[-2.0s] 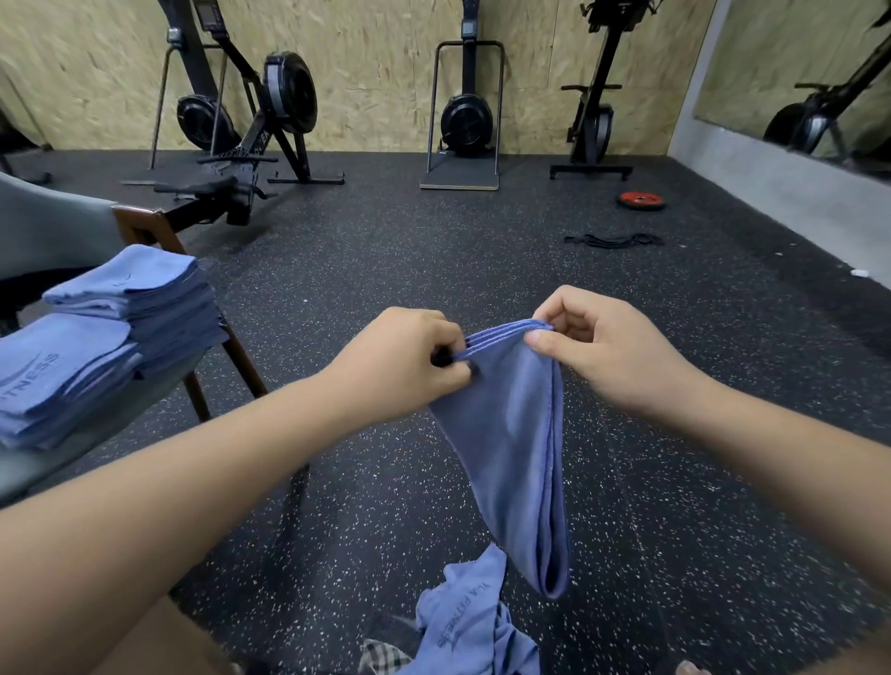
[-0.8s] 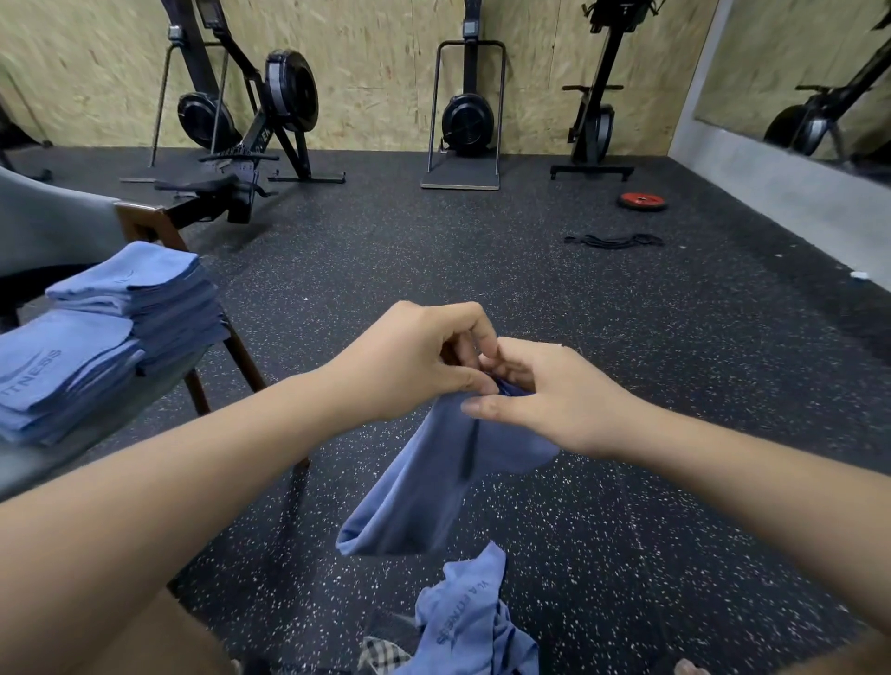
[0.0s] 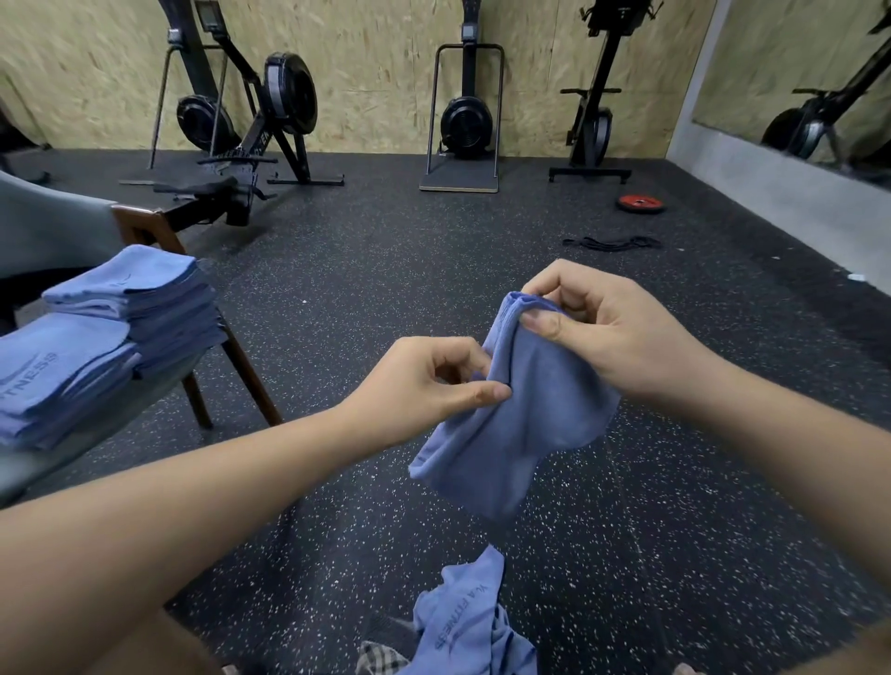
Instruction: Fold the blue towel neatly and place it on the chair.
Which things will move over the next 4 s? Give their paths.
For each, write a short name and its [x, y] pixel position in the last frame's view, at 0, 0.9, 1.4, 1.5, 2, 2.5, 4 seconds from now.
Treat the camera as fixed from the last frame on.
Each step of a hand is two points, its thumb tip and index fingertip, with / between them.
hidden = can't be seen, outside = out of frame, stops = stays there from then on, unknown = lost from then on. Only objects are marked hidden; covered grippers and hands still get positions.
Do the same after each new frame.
blue towel: [522, 406] [532, 354] [528, 334] [530, 335] [536, 331] [527, 329] [491, 374]
left hand: [502, 395]/[484, 392] [397, 390]/[388, 386] [402, 327]/[387, 347] [411, 341]/[392, 351] [380, 369]/[374, 354] [377, 340]/[364, 343] [419, 301]/[398, 289]
right hand: [529, 320]/[524, 320] [617, 255]/[614, 255] [652, 245]/[651, 252] [656, 249]/[655, 254] [654, 247]/[651, 254] [656, 255]/[655, 261] [573, 298]/[578, 316]

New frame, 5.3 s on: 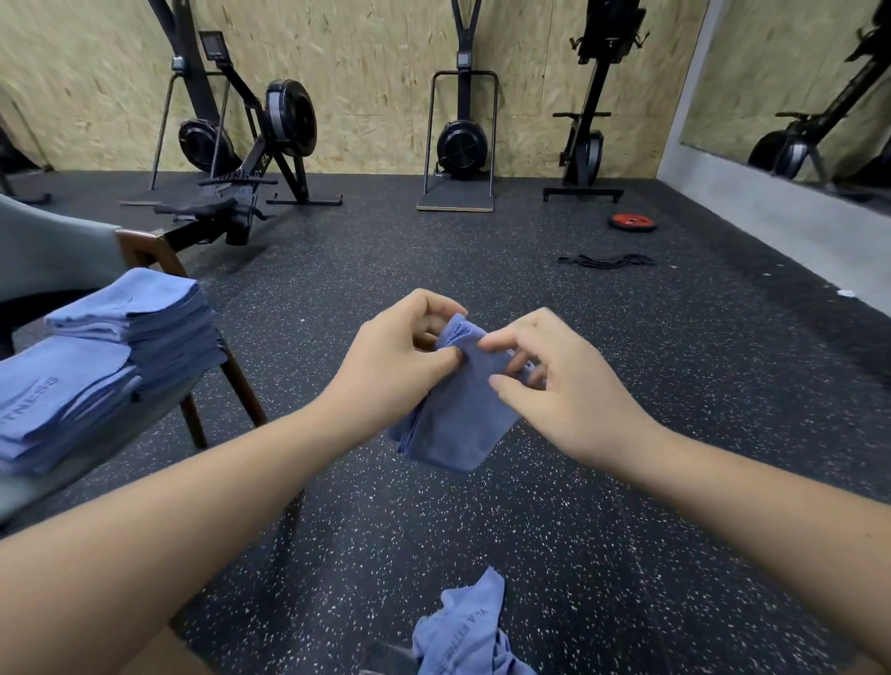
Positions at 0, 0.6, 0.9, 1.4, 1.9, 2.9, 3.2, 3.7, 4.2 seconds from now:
blue towel: [459, 406] [467, 383] [494, 427] [343, 443] [45, 353] outside outside outside [6, 375]
left hand: [452, 355]/[462, 323] [403, 347]/[419, 313] [445, 404]/[451, 367] [408, 378]/[394, 369] [137, 348]/[149, 335] [17, 340]/outside [25, 345]/outside [8, 354]/outside [126, 315]/[118, 316]
right hand: [502, 381]/[484, 348] [528, 373]/[536, 363] [509, 379]/[509, 368] [395, 403]/[410, 352] [229, 340]/[245, 324] [73, 369]/[109, 382] [57, 378]/[98, 387] [47, 365]/[76, 384] [180, 355]/[189, 365]

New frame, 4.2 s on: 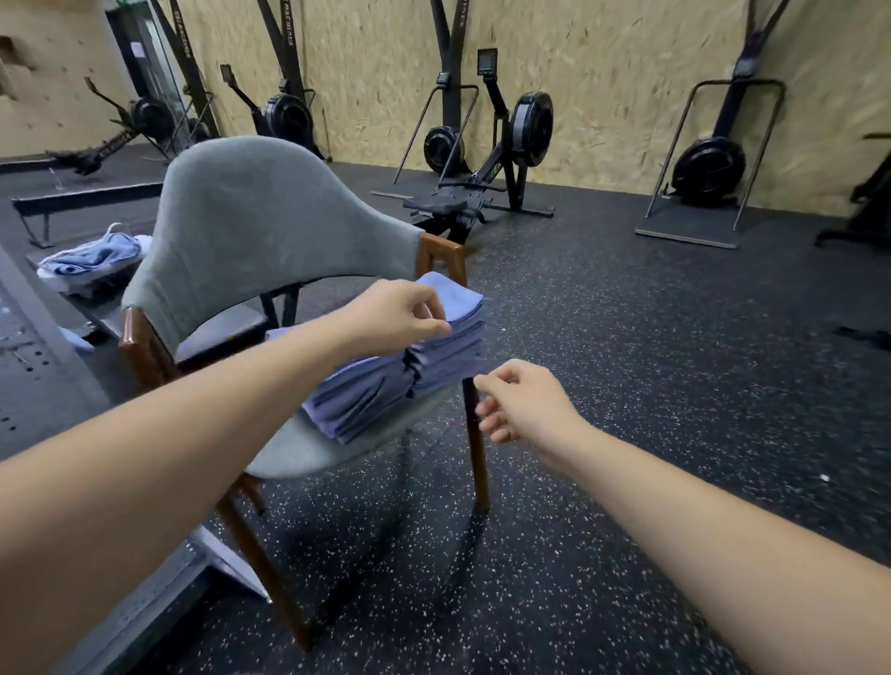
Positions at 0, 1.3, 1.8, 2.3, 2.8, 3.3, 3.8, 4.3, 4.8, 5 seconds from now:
left hand: [444, 329]/[436, 327] outside outside [835, 593]/[829, 594] [833, 503]/[844, 509] [807, 472]/[799, 475] outside [850, 571]/[848, 572] [754, 461]/[748, 467] [736, 436]/[732, 446]
right hand: [480, 380]/[484, 392] outside outside [817, 618]/[834, 626] outside outside outside outside outside outside

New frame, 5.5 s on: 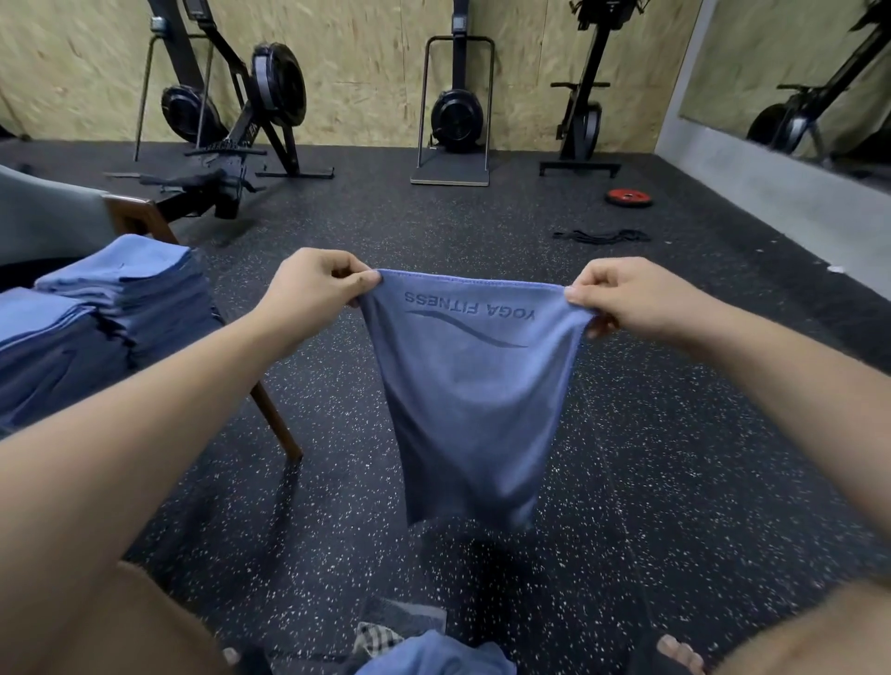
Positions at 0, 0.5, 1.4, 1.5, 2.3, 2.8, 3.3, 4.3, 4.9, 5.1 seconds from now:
blue towel: [471, 392] [457, 433] [486, 429] [486, 429] [474, 406] [476, 420] [513, 446] [539, 357] [501, 385] [485, 417]
left hand: [374, 277]/[370, 291] [443, 293]/[433, 300] [481, 307]/[492, 302] [483, 316]/[489, 305] [427, 285]/[435, 282] [489, 325]/[489, 316] [498, 344]/[481, 336] [484, 348]/[470, 374] [466, 347]/[475, 343] [484, 359]/[493, 360]
right hand: [570, 297]/[578, 307] [523, 326]/[508, 318] [494, 299]/[517, 308] [493, 299]/[517, 308] [539, 288]/[559, 284] [488, 349]/[489, 322] [512, 299]/[510, 309] [597, 215]/[599, 229] [511, 319]/[514, 297] [485, 378]/[488, 351]

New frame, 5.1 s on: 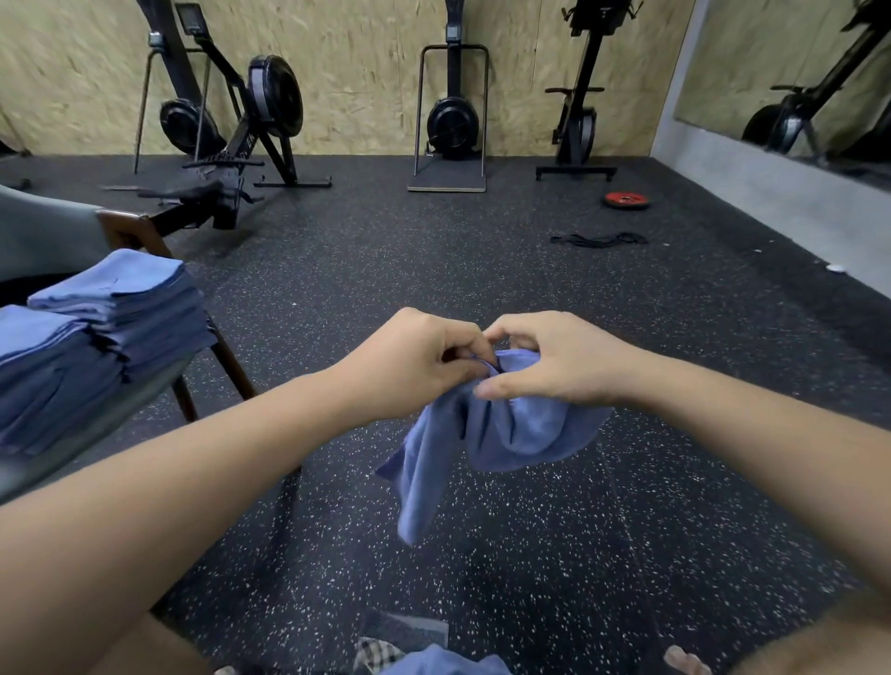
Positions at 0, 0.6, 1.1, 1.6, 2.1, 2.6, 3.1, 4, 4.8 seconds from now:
blue towel: [480, 429] [492, 393] [496, 371] [492, 426] [496, 451] [512, 402] [519, 382] [469, 454] [447, 439]
left hand: [479, 369]/[487, 370] [471, 379]/[458, 378] [410, 348]/[405, 348] [426, 354]/[428, 356] [473, 380]/[468, 374] [427, 376]/[434, 366] [405, 348]/[408, 349] [414, 351]/[406, 349] [467, 358]/[454, 349]
right hand: [479, 388]/[482, 361] [525, 344]/[534, 344] [582, 324]/[588, 325] [523, 360]/[535, 341] [488, 391]/[499, 382] [526, 343]/[530, 340] [549, 328]/[555, 326] [523, 351]/[524, 347] [470, 365]/[469, 346]

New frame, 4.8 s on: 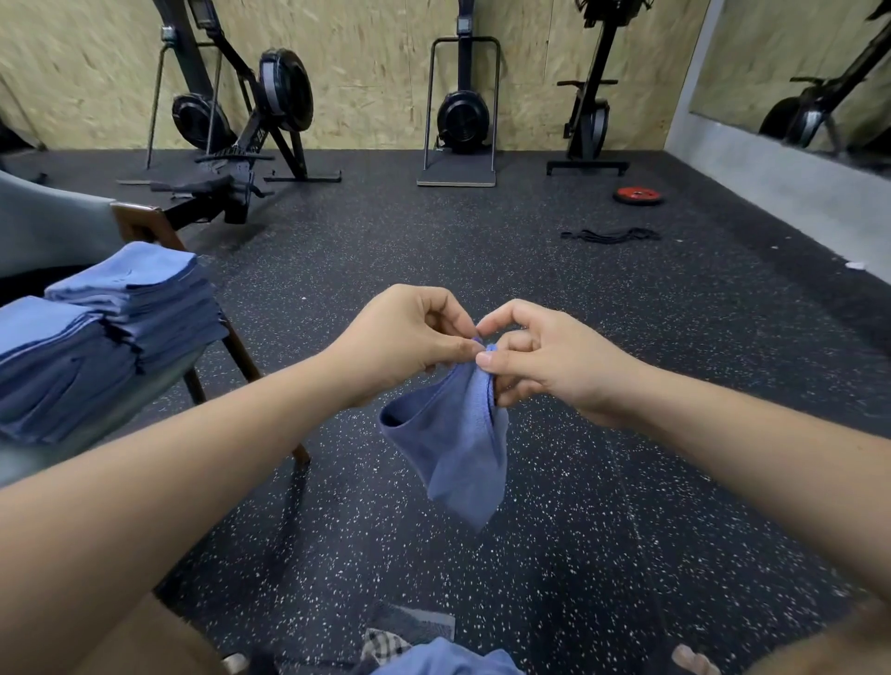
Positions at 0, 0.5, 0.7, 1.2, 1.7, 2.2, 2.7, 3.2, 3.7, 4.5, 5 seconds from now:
blue towel: [457, 434] [469, 423] [483, 422] [501, 393] [489, 427] [499, 385] [475, 390] [456, 403] [498, 446] [534, 333] [520, 324]
left hand: [478, 353]/[465, 344] [470, 351]/[483, 333] [473, 347]/[486, 319] [448, 337]/[462, 335] [488, 354]/[454, 349] [449, 335]/[422, 351] [442, 317]/[426, 314] [465, 350]/[453, 333] [498, 342]/[455, 328] [426, 375]/[405, 378] [407, 352]/[387, 355]
right hand: [481, 360]/[480, 341] [494, 359]/[488, 343] [500, 340]/[507, 345] [518, 313]/[534, 324] [492, 328]/[503, 329] [525, 308]/[535, 313] [528, 309]/[536, 313] [502, 362]/[511, 331] [480, 347]/[502, 349] [599, 240]/[600, 250] [612, 253]/[611, 254]

